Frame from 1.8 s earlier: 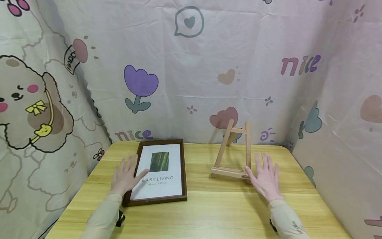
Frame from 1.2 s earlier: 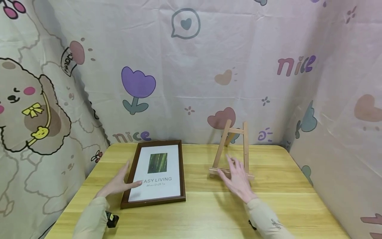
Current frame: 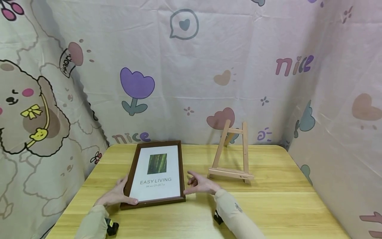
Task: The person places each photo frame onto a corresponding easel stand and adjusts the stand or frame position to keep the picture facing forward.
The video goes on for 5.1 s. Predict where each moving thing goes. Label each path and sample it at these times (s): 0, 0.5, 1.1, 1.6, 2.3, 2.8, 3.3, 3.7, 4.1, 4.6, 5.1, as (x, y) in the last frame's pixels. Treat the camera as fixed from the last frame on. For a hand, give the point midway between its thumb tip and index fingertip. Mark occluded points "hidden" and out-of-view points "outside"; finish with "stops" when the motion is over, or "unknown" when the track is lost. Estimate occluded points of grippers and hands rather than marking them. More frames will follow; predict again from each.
brown wooden photo frame: (156, 173) (159, 174) (160, 173) (160, 171) (160, 168) (160, 165) (160, 163) (162, 159) (164, 154) (169, 148) (176, 145)
left hand: (126, 189) (129, 192) (129, 193) (129, 192) (129, 190) (130, 187) (131, 185) (133, 183) (134, 181) (140, 176) (148, 173)
right hand: (182, 183) (182, 188) (182, 190) (183, 187) (183, 183) (183, 182) (184, 181) (186, 178) (188, 175) (194, 172) (202, 171)

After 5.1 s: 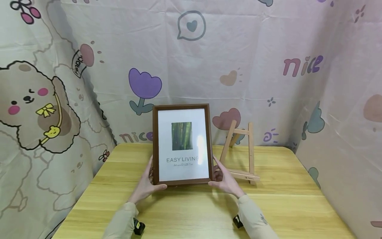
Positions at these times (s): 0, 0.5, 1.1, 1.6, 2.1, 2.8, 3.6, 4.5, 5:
brown wooden photo frame: (182, 145) (191, 140) (203, 136) (216, 133) (226, 133) (236, 134) (240, 136) stops
left hand: (154, 172) (163, 167) (176, 162) (187, 158) (197, 156) (207, 156) (211, 156) (210, 158) (210, 160)
right hand: (207, 171) (216, 168) (229, 166) (241, 165) (251, 165) (259, 166) (260, 166) (256, 168) (257, 169)

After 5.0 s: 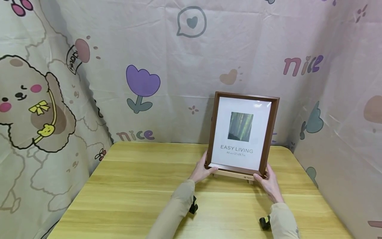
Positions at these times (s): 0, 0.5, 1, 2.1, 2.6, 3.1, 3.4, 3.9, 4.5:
brown wooden photo frame: (240, 135) (240, 135) (235, 135) (223, 134) (217, 133) (212, 133) (210, 133) (206, 133) (202, 133)
small light wooden easel: (233, 175) (233, 175) (229, 175) (219, 174) (215, 174) (210, 174) (208, 174) (205, 173) (202, 173)
left hand: (209, 159) (208, 159) (204, 160) (193, 160) (188, 161) (183, 161) (181, 161) (178, 161) (174, 162)
right hand: (256, 169) (256, 169) (253, 168) (241, 166) (236, 165) (232, 164) (229, 164) (226, 163) (223, 162)

